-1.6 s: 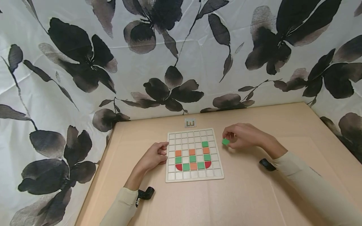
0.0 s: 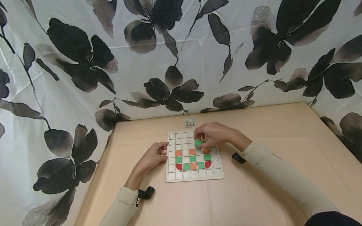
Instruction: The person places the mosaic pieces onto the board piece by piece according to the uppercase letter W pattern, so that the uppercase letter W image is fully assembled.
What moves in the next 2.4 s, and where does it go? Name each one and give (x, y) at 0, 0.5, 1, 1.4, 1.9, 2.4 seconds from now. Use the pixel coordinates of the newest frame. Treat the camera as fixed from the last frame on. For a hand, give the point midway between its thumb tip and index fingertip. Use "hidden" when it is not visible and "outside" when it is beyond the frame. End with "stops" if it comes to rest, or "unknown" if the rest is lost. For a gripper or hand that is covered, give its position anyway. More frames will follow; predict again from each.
green square mosaic tile: (198, 143) (191, 145) (185, 146) (181, 147) stops
right hand: (197, 145) (190, 146) (185, 147) (181, 147) (179, 148) (178, 149)

